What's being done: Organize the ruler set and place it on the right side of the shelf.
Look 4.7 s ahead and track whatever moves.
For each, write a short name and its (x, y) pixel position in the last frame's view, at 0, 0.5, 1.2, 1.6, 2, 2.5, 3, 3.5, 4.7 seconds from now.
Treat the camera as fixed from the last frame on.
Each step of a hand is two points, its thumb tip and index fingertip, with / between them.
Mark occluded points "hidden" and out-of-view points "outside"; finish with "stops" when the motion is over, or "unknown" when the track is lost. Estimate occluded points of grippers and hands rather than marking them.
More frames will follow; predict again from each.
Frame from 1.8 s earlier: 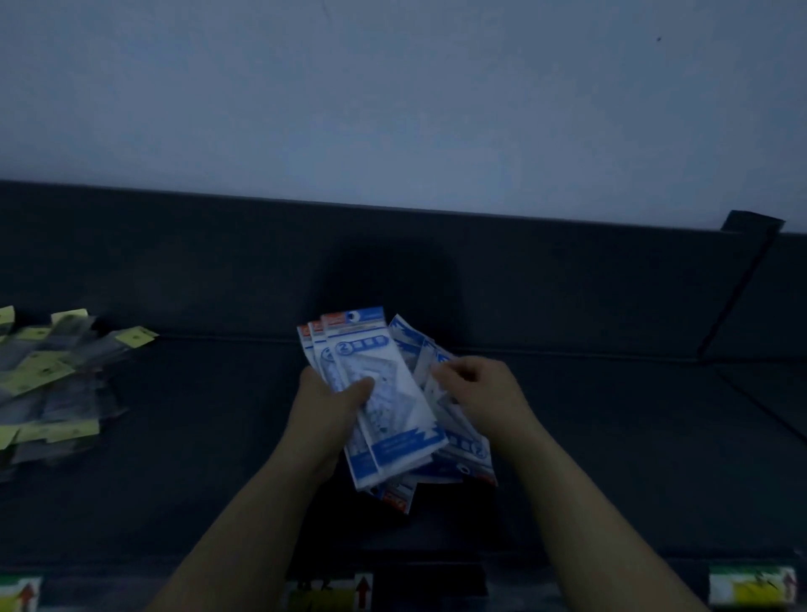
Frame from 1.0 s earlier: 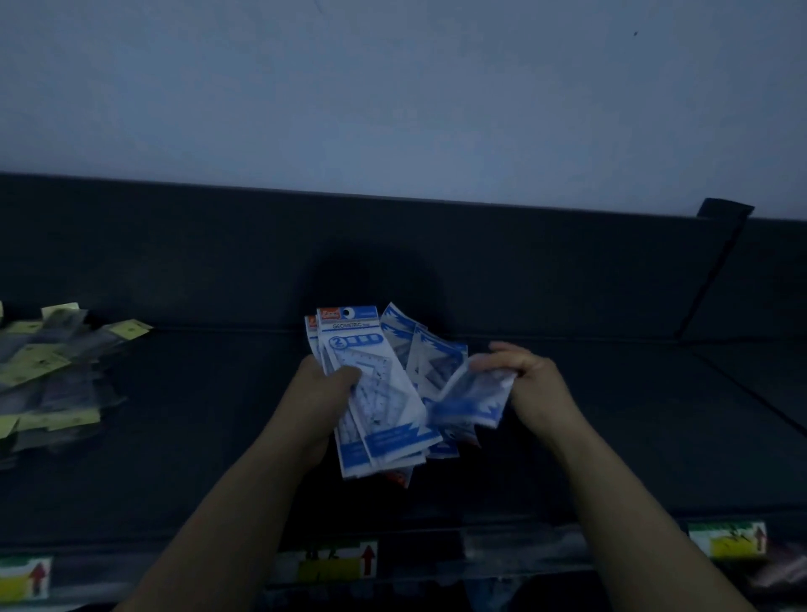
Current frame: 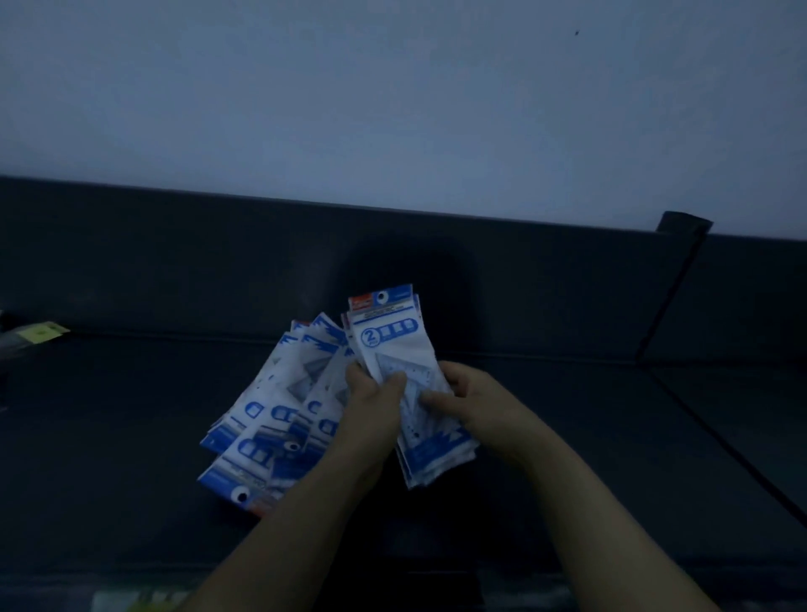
first bunch of blue-and-white ruler packets: (406, 381) (516, 407) (531, 376) (521, 379) (529, 391) (545, 395) stops
second bunch of blue-and-white ruler packets: hidden hidden hidden hidden hidden hidden (342, 402) (288, 357) (190, 413)
left hand: (396, 365)/(380, 355) (478, 403)/(475, 374) (495, 372)/(476, 340) (529, 391)/(513, 360) (542, 424)/(517, 380) (405, 404)/(366, 380) (323, 432)/(307, 422) (245, 355)/(246, 329) (175, 391)/(182, 372)
right hand: (418, 395)/(411, 380) (543, 409)/(520, 380) (567, 381)/(576, 335) (539, 386)/(532, 357) (553, 419)/(546, 378) (457, 406)/(449, 371) (368, 393)/(372, 351) (320, 375)/(328, 359) (312, 418)/(349, 396)

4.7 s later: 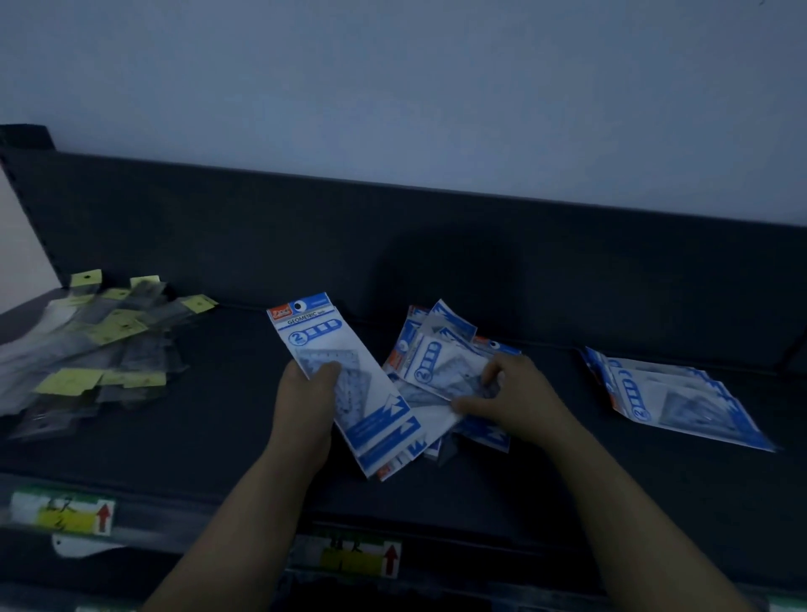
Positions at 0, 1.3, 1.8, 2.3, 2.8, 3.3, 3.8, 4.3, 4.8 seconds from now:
second bunch of blue-and-white ruler packets: (347, 385) (377, 403) (374, 399) (370, 395) (357, 395) (357, 385) (351, 374) (349, 391) (339, 384)
blue-and-white set square packet: (448, 367) (388, 402) (383, 394) hidden hidden hidden hidden hidden hidden
blue-and-white set square packet: hidden (451, 388) (479, 359) (383, 391) (370, 396) (371, 383) hidden hidden hidden
blue-and-white set square packet: hidden hidden (434, 404) (446, 412) (466, 360) (452, 338) (367, 364) (359, 383) (352, 375)
blue-and-white set square packet: hidden hidden hidden hidden hidden hidden (454, 358) (437, 372) (457, 399)
left hand: (336, 364)/(338, 347) (368, 376)/(359, 361) (357, 371)/(353, 356) (367, 383)/(354, 366) (347, 388)/(347, 374) (352, 378)/(334, 361) (361, 367)/(321, 353) (345, 371)/(314, 358) (334, 369)/(307, 358)
right hand: (452, 401)/(482, 383) (449, 385)/(485, 342) (506, 363)/(509, 349) (479, 370)/(482, 357) (499, 367)/(527, 337) (489, 361)/(517, 335) (423, 379)/(421, 406) (428, 386)/(437, 333) (457, 383)/(475, 382)

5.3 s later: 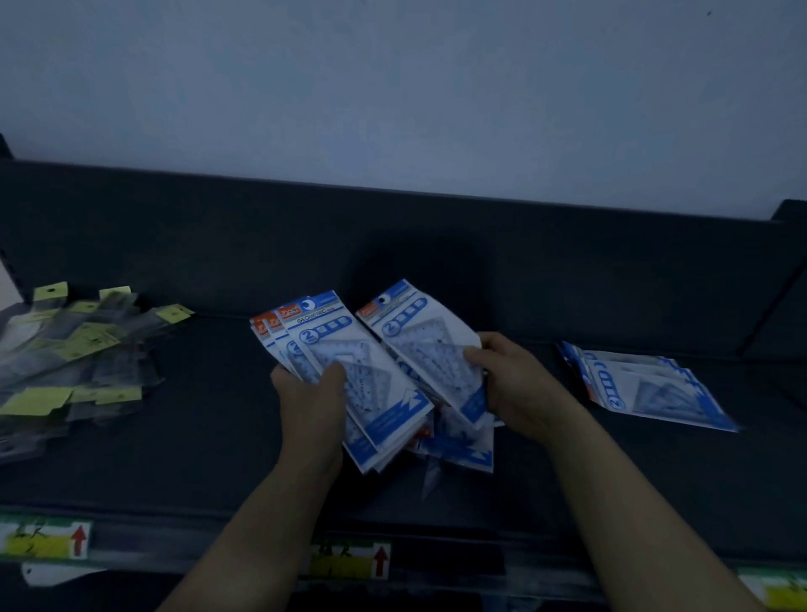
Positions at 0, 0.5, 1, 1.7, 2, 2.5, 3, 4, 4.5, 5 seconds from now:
second bunch of blue-and-white ruler packets: (347, 380) (353, 384) (350, 400) (317, 396) (315, 397) (333, 389) (324, 390) (383, 404) (423, 411) (418, 411)
blue-and-white set square packet: (429, 351) (364, 376) hidden hidden hidden hidden hidden hidden hidden hidden
blue-and-white set square packet: (429, 358) (429, 358) (429, 358) (407, 375) (407, 374) (447, 329) (332, 383) (392, 402) hidden hidden
blue-and-white set square packet: (462, 443) (462, 443) (466, 427) (442, 445) (442, 445) (442, 445) (442, 445) (523, 389) (490, 386) (514, 414)
left hand: (337, 362)/(313, 352) (353, 363)/(311, 348) (344, 378)/(313, 365) (312, 375)/(277, 365) (309, 376)/(277, 367) (320, 374)/(297, 367) (320, 368)/(286, 356) (377, 386)/(358, 359) (420, 383)/(395, 358) (413, 381)/(387, 358)
right hand: (459, 351)/(456, 351) (460, 364)/(472, 370) (443, 380)/(453, 373) (423, 387)/(414, 335) (425, 383)/(416, 341) (460, 310)/(467, 315) (419, 401)/(414, 366) (528, 352)/(522, 341) (474, 346)/(489, 314) (474, 405)/(481, 386)

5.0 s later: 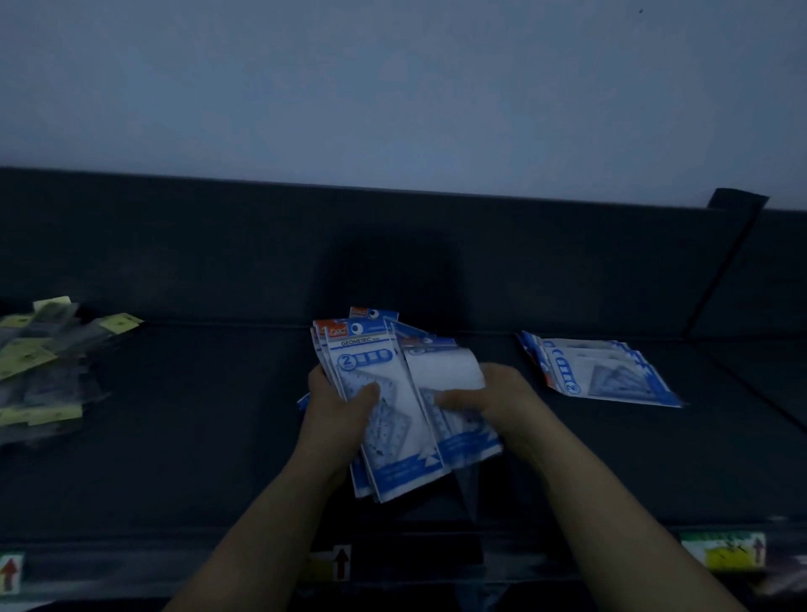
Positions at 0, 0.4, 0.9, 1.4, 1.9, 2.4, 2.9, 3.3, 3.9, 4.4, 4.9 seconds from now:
second bunch of blue-and-white ruler packets: (380, 409) (370, 398) (372, 397) (426, 377) (579, 377) (587, 390) (595, 409) (592, 418) (603, 429) (615, 430) (648, 428)
blue-and-white set square packet: (454, 406) (491, 336) (479, 339) (462, 374) hidden hidden hidden hidden hidden hidden hidden
left hand: (373, 379)/(346, 357) (360, 371)/(332, 355) (365, 371)/(334, 349) (408, 335)/(386, 330) (565, 367)/(512, 325) (578, 369)/(531, 322) (651, 444)/(606, 381) (628, 427)/(583, 367) (605, 407)/(570, 364) (594, 378)/(565, 351) (406, 366)/(373, 344)
right hand: (434, 399)/(441, 380) (464, 361)/(478, 341) (458, 372)/(463, 351) (429, 412)/(423, 352) (640, 424)/(598, 364) (646, 394)/(608, 338) (670, 459)/(635, 376) (664, 418)/(663, 376) (669, 410)/(670, 380) (653, 386)/(652, 351) (486, 363)/(485, 322)

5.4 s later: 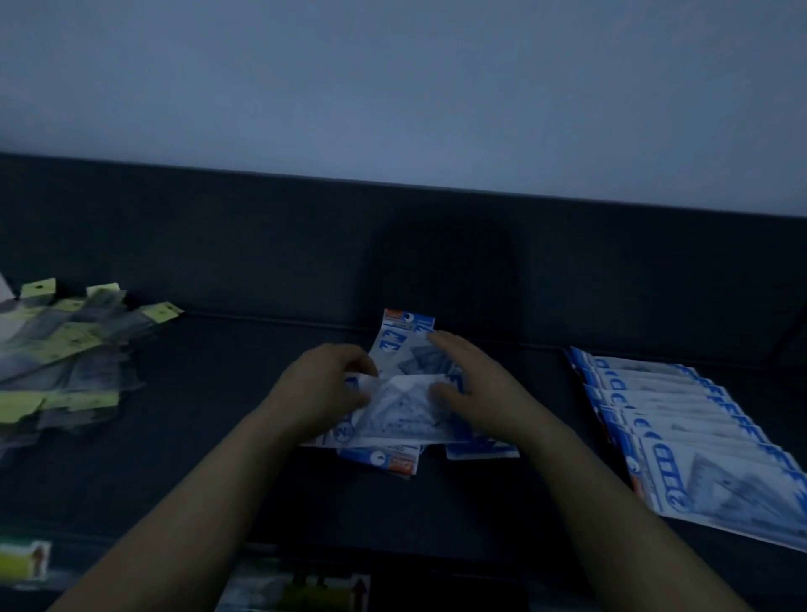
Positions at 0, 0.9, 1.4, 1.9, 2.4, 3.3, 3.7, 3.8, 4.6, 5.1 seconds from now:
third bunch of blue-and-white ruler packets: (393, 410) (312, 375) (303, 375) (377, 389) (360, 404) (305, 393) (288, 407) (288, 409) (309, 394) (250, 406)
blue-and-white set square packet: hidden (407, 403) (417, 409) (393, 391) (368, 404) hidden hidden hidden hidden hidden
blue-and-white set square packet: (482, 448) (482, 448) (482, 448) (482, 448) (498, 430) (314, 392) (292, 408) (292, 409) hidden hidden
blue-and-white set square packet: hidden hidden hidden hidden (415, 390) (416, 418) (404, 426) (405, 420) (319, 386) (262, 401)
blue-and-white set square packet: hidden hidden hidden hidden hidden (379, 374) (379, 374) (379, 374) (392, 381) (367, 417)
left hand: (368, 397)/(375, 376) (294, 367)/(311, 365) (286, 367)/(296, 369) (375, 378)/(378, 366) (354, 396)/(344, 375) (304, 383)/(295, 372) (285, 392)/(283, 384) (284, 394)/(281, 384) (307, 384)/(290, 371) (244, 395)/(243, 383)
right hand: (431, 383)/(426, 335) (425, 396)/(416, 386) (421, 395)/(444, 390) (411, 354)/(402, 367) (473, 434)/(504, 422) (435, 433)/(418, 407) (416, 442)/(391, 370) (424, 439)/(412, 373) (409, 389)/(395, 367) (375, 415)/(371, 363)

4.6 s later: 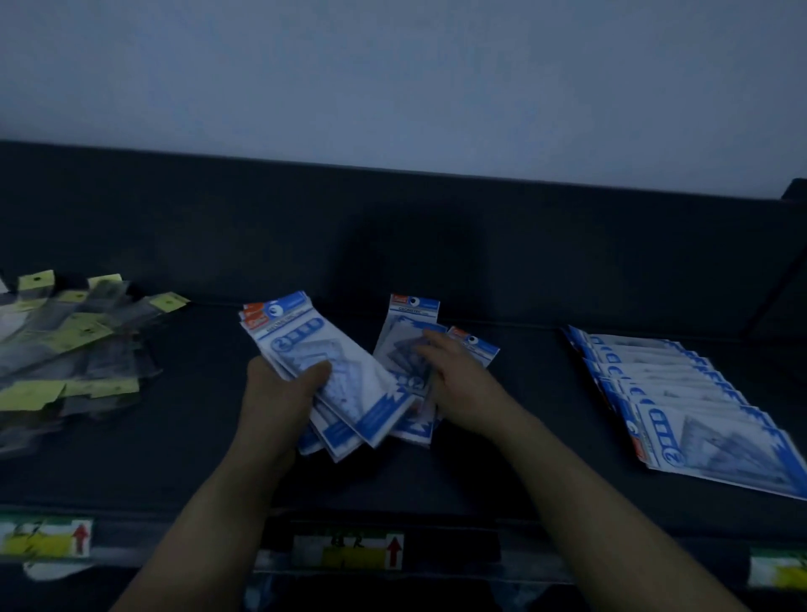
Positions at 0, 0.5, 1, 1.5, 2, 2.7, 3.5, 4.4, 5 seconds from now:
third bunch of blue-and-white ruler packets: (327, 375) (273, 387) (267, 394) (326, 389) (274, 383) (270, 391) (286, 386) (267, 399) (308, 395)
blue-and-white set square packet: (335, 367) (283, 382) (278, 391) hidden hidden hidden hidden hidden hidden
blue-and-white set square packet: (407, 360) (384, 395) (393, 388) (350, 381) (293, 375) (283, 386) hidden hidden hidden
blue-and-white set square packet: hidden hidden hidden (430, 335) (376, 362) (359, 354) (297, 382) (274, 394) (316, 393)
blue-and-white set square packet: hidden hidden hidden hidden (341, 433) (341, 433) (341, 433) (388, 408) (358, 374)
left hand: (326, 365)/(306, 354) (266, 376)/(265, 365) (261, 384)/(257, 373) (329, 376)/(315, 359) (271, 372)/(260, 364) (259, 379)/(239, 367) (279, 373)/(264, 369) (256, 384)/(238, 374) (296, 379)/(281, 371)
right hand: (425, 367)/(408, 347) (393, 392)/(385, 344) (389, 385)/(417, 367) (360, 354)/(366, 354) (419, 373)/(384, 360) (372, 332)/(379, 317) (415, 372)/(405, 354) (414, 393)/(420, 368) (401, 354)/(403, 355)

